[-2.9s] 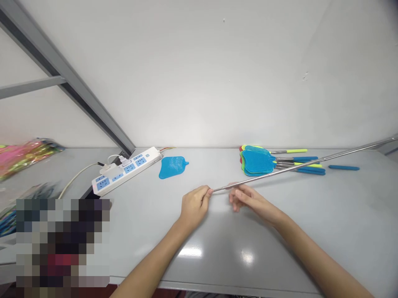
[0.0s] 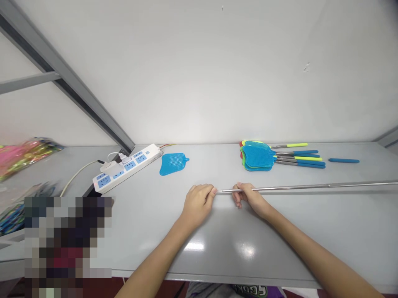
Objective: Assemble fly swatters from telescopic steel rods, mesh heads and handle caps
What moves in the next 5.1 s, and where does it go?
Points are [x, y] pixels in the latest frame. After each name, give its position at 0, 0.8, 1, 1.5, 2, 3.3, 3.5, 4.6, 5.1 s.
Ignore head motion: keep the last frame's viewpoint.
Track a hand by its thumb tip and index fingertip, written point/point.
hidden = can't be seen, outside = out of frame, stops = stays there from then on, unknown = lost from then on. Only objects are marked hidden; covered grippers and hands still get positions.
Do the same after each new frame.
telescopic steel rod: [298, 187] [301, 187] [302, 190] [307, 188] [308, 189] [304, 191] [304, 191] [303, 184] [300, 183]
left hand: [215, 190]/[213, 200] [208, 183]/[211, 183] [207, 183]/[210, 186] [215, 193]/[206, 203] [219, 195]/[209, 206] [215, 189]/[214, 196] [215, 189]/[214, 195] [212, 189]/[204, 200] [216, 192]/[207, 204]
right hand: [237, 183]/[239, 201] [245, 177]/[246, 192] [244, 177]/[245, 194] [253, 179]/[259, 199] [250, 182]/[256, 202] [242, 179]/[246, 199] [242, 179]/[246, 198] [245, 176]/[251, 194] [247, 178]/[253, 198]

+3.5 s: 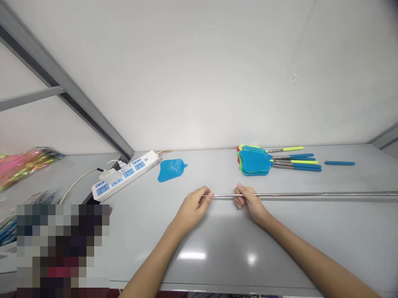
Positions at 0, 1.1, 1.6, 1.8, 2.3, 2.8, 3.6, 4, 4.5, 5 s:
telescopic steel rod: [298, 195] [297, 188] [294, 187] [294, 193] [296, 195] [299, 193] [298, 197] [298, 195] [300, 196] [297, 200]
left hand: [211, 194]/[211, 201] [209, 195]/[201, 205] [213, 197]/[204, 210] [212, 196]/[204, 210] [215, 197]/[207, 211] [215, 197]/[207, 212] [217, 198]/[209, 213] [220, 201]/[212, 216] [220, 202]/[213, 217] [220, 203]/[224, 211]
right hand: [238, 184]/[242, 203] [242, 180]/[247, 199] [243, 183]/[249, 203] [242, 186]/[248, 205] [237, 189]/[243, 209] [235, 188]/[242, 210] [234, 191]/[239, 213] [232, 193]/[239, 214] [229, 194]/[236, 216] [228, 193]/[234, 215]

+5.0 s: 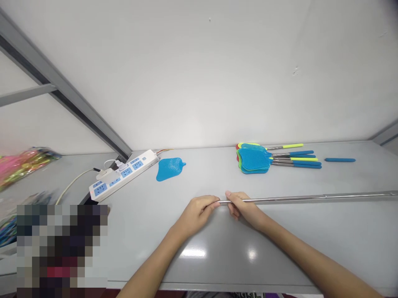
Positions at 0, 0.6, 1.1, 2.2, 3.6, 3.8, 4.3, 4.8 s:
telescopic steel rod: [297, 198] [280, 178] [290, 175] [295, 182] [291, 174] [290, 175] [291, 177] [287, 183]
left hand: [219, 202]/[223, 210] [191, 184]/[193, 185] [209, 198]/[205, 209] [219, 205]/[212, 219] [218, 201]/[217, 209] [218, 203]/[215, 213] [217, 203]/[212, 215] [218, 205]/[212, 215]
right hand: [227, 192]/[233, 214] [254, 168]/[257, 182] [267, 169]/[270, 185] [262, 179]/[264, 196] [271, 165]/[279, 179] [271, 167]/[277, 181] [271, 170]/[274, 185] [264, 175]/[268, 190]

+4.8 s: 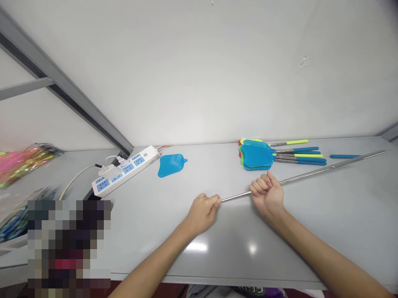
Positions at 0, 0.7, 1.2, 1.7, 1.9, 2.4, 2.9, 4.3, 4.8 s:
telescopic steel rod: [291, 180] [298, 176] [293, 175] [283, 177] [282, 178] [287, 177] [287, 180] [297, 171] [289, 177]
left hand: [220, 201]/[214, 212] [219, 197]/[215, 209] [220, 197]/[217, 209] [222, 199]/[219, 211] [224, 203]/[220, 214] [224, 204]/[220, 217] [225, 205]/[219, 217] [223, 197]/[223, 206] [225, 202]/[221, 215]
right hand: [267, 172]/[271, 187] [269, 168]/[271, 185] [271, 167]/[274, 182] [270, 168]/[275, 180] [269, 168]/[274, 182] [271, 168]/[273, 185] [262, 175]/[265, 191] [278, 163]/[283, 177] [274, 168]/[279, 182]

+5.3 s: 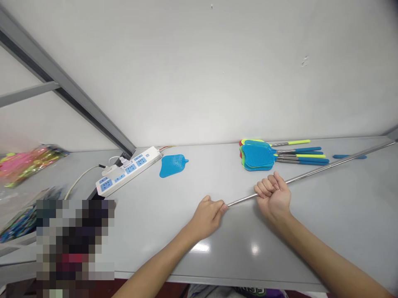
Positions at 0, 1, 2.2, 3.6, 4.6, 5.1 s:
telescopic steel rod: [297, 179] [293, 173] [289, 184] [285, 174] [278, 173] [277, 181]
left hand: [226, 205]/[220, 218] [229, 205]/[226, 213] [227, 206]/[221, 218] [231, 206]/[227, 219] [229, 202]/[233, 206] [227, 199]/[229, 207]
right hand: [273, 173]/[278, 190] [275, 166]/[280, 182] [267, 178]/[271, 193] [267, 170]/[271, 186] [267, 165]/[272, 176] [286, 163]/[292, 169]

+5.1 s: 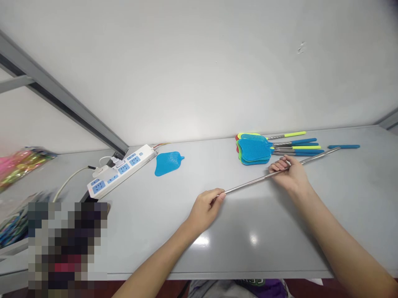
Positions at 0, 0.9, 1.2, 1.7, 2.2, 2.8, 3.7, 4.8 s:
telescopic steel rod: [274, 174] [274, 176] [274, 176] [272, 178] [273, 182] [273, 188] [272, 182] [267, 181]
left hand: [224, 194]/[226, 202] [227, 199]/[229, 198] [221, 197]/[227, 195] [209, 193]/[218, 188] [217, 193]/[218, 198] [214, 198]/[213, 212] [217, 193]/[214, 207] [221, 196]/[216, 206]
right hand: [282, 156]/[288, 162] [280, 161]/[286, 168] [279, 161]/[285, 169] [273, 167]/[275, 175] [270, 169]/[271, 179] [269, 174]/[268, 191] [264, 170]/[268, 184] [274, 164]/[279, 176]

